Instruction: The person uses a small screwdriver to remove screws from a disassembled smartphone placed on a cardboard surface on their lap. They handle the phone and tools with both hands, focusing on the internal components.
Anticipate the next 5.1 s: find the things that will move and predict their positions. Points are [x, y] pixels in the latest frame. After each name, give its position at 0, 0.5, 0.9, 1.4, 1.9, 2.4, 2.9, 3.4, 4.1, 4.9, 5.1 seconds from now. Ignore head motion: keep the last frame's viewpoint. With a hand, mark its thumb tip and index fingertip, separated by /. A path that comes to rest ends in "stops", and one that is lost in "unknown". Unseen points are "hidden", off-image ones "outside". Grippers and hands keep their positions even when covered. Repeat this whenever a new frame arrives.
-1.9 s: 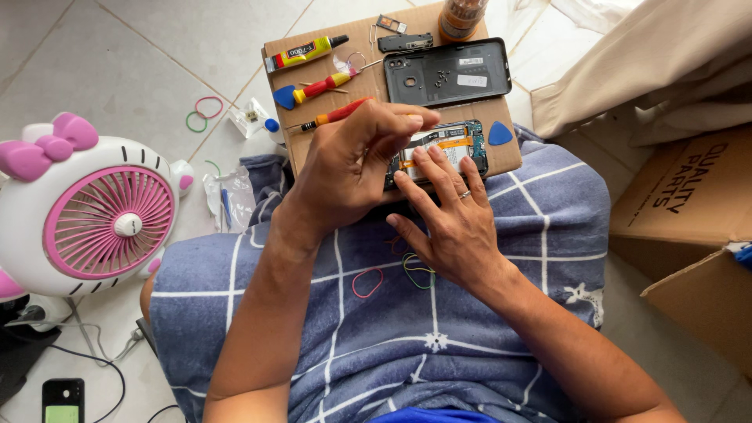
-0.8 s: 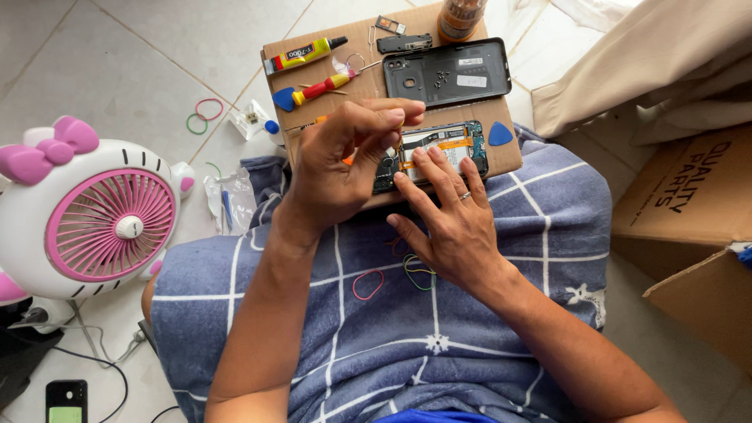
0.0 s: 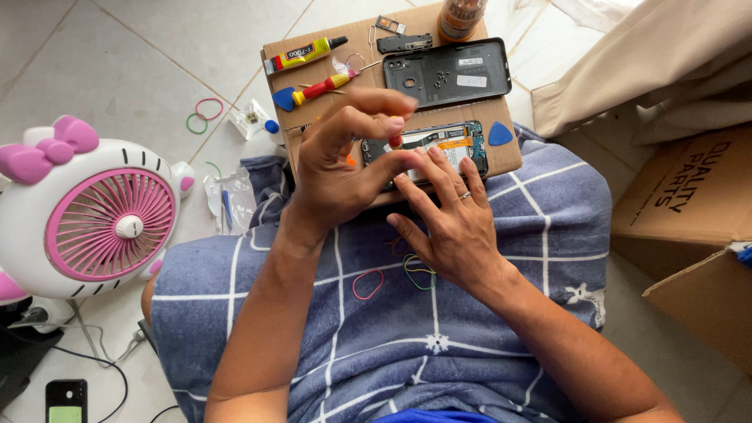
red and yellow screwdriver: [395, 140] [398, 137] [397, 137] [394, 140] [396, 134] [389, 101] [384, 99] [332, 109] [320, 122] [327, 116] [332, 122]
left hand: [413, 155]/[395, 134] [409, 136]/[404, 129] [413, 141]/[409, 125] [411, 148]/[398, 136] [407, 148]/[401, 116] [399, 105]/[378, 94] [392, 106]/[373, 93] [336, 106]/[299, 76] [325, 127]/[276, 90] [338, 119]/[287, 82] [344, 124]/[291, 89]
right hand: [390, 217]/[399, 174] [390, 217]/[398, 174] [389, 218]/[396, 175] [389, 219]/[396, 176] [390, 220]/[397, 177] [391, 219]/[396, 176] [389, 222]/[396, 177] [396, 181]/[414, 136] [396, 165]/[401, 159] [401, 169]/[410, 149] [387, 174]/[401, 150]

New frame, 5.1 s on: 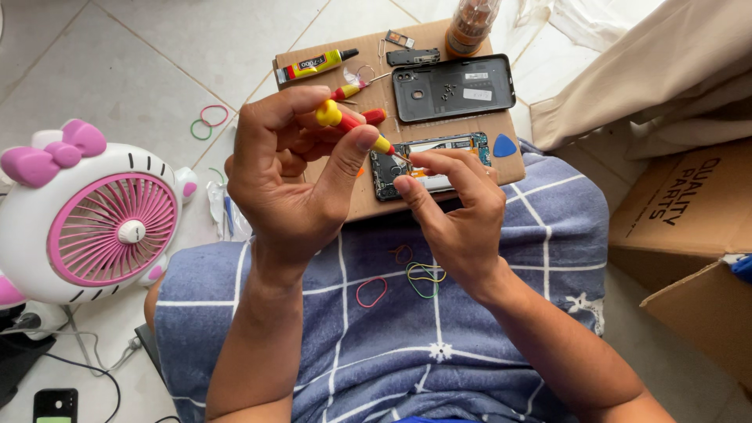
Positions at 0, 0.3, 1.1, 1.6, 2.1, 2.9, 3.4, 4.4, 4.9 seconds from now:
red and yellow screwdriver: [358, 128] [356, 127] [370, 130] [348, 119] [370, 126] [371, 150] [374, 146] [371, 149] [378, 160]
left hand: [369, 130]/[321, 96] [366, 129]/[319, 94] [385, 140]/[350, 99] [367, 129]/[338, 96] [388, 144]/[374, 108] [383, 168]/[372, 141] [393, 153]/[371, 142] [393, 169]/[368, 152] [379, 168]/[376, 155]
right hand: [400, 181]/[415, 158] [401, 170]/[409, 160] [399, 171]/[406, 162] [402, 193]/[407, 169] [373, 227]/[379, 182] stops

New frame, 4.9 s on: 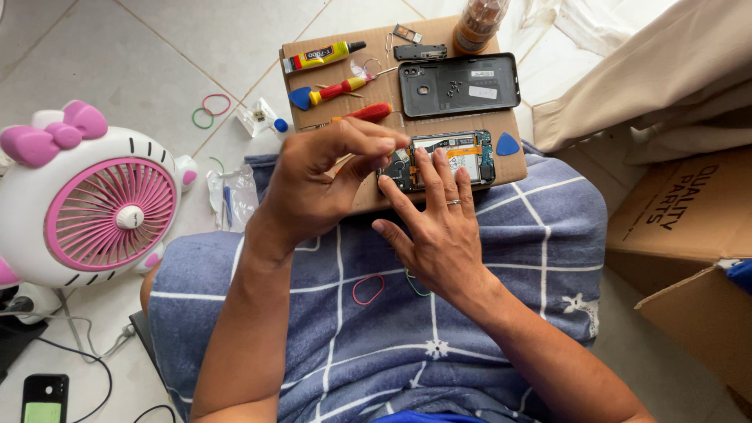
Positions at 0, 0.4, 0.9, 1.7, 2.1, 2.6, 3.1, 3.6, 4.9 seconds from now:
red and yellow screwdriver: [385, 155] [388, 155] [386, 162] [388, 148] [382, 148] [390, 153] [389, 150] [387, 124] [430, 69]
left hand: [387, 164]/[384, 151] [397, 178]/[388, 155] [416, 174]/[393, 152] [396, 162]/[387, 140] [401, 168]/[386, 143] [409, 163]/[396, 147] [394, 165]/[390, 153] [400, 134]/[378, 105] [443, 61]/[418, 48]

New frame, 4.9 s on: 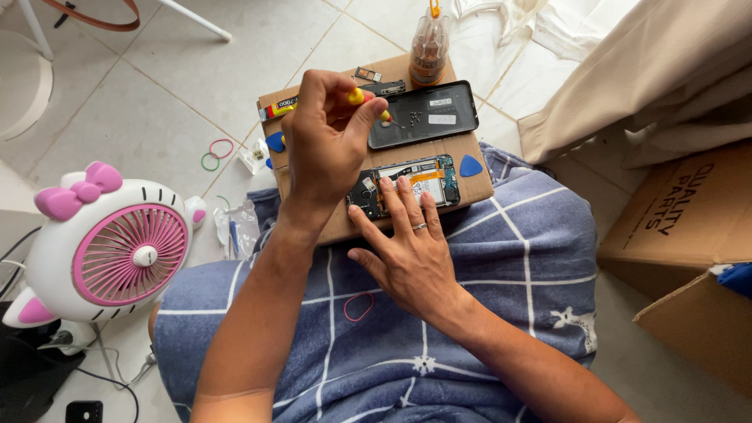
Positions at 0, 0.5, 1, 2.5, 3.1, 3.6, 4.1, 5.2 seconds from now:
red and yellow screwdriver: [370, 106] [292, 165] [294, 158] stops
left hand: [381, 97]/[355, 89] [304, 153]/[269, 142] [307, 143]/[280, 133] [313, 140]/[282, 130] stops
right hand: [351, 253]/[351, 207] [359, 229]/[362, 208] [351, 222]/[354, 194] [348, 216]/[350, 189] [346, 218]/[345, 193] stops

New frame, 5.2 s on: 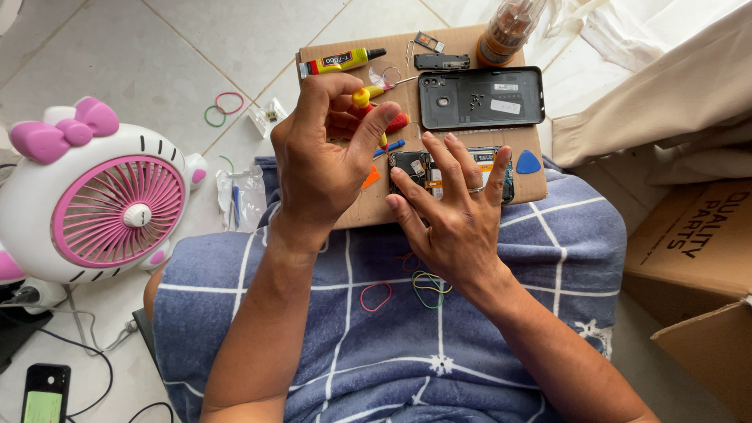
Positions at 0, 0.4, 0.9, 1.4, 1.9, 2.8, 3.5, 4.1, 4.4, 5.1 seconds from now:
red and yellow screwdriver: [372, 120] [372, 120] [373, 123] [376, 123] [371, 135] [373, 130] [386, 137] [395, 137] [405, 138] [401, 143]
left hand: [394, 106]/[362, 87] [392, 105]/[363, 87] [391, 108]/[364, 93] [399, 114]/[365, 94] [379, 126]/[338, 112] [382, 126]/[349, 99] [404, 152]/[382, 113] [412, 154]/[398, 118] [413, 155]/[414, 119] [425, 160]/[408, 138]
right hand: [392, 198]/[393, 173] [391, 201]/[395, 177] [386, 201]/[395, 173] [399, 196]/[410, 173] [397, 179]/[412, 167] [404, 175]/[415, 168] [405, 240]/[419, 182] stops

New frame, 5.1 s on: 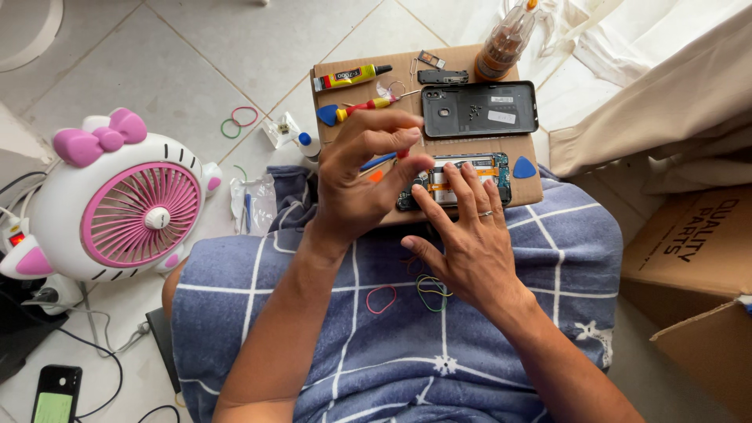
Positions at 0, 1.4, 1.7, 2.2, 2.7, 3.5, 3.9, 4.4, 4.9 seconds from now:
left hand: [425, 164]/[409, 143] [421, 165]/[399, 142] [415, 166]/[396, 144] [413, 148]/[392, 143] [406, 158]/[406, 148] [408, 159]/[397, 146] [413, 163]/[403, 145] stops

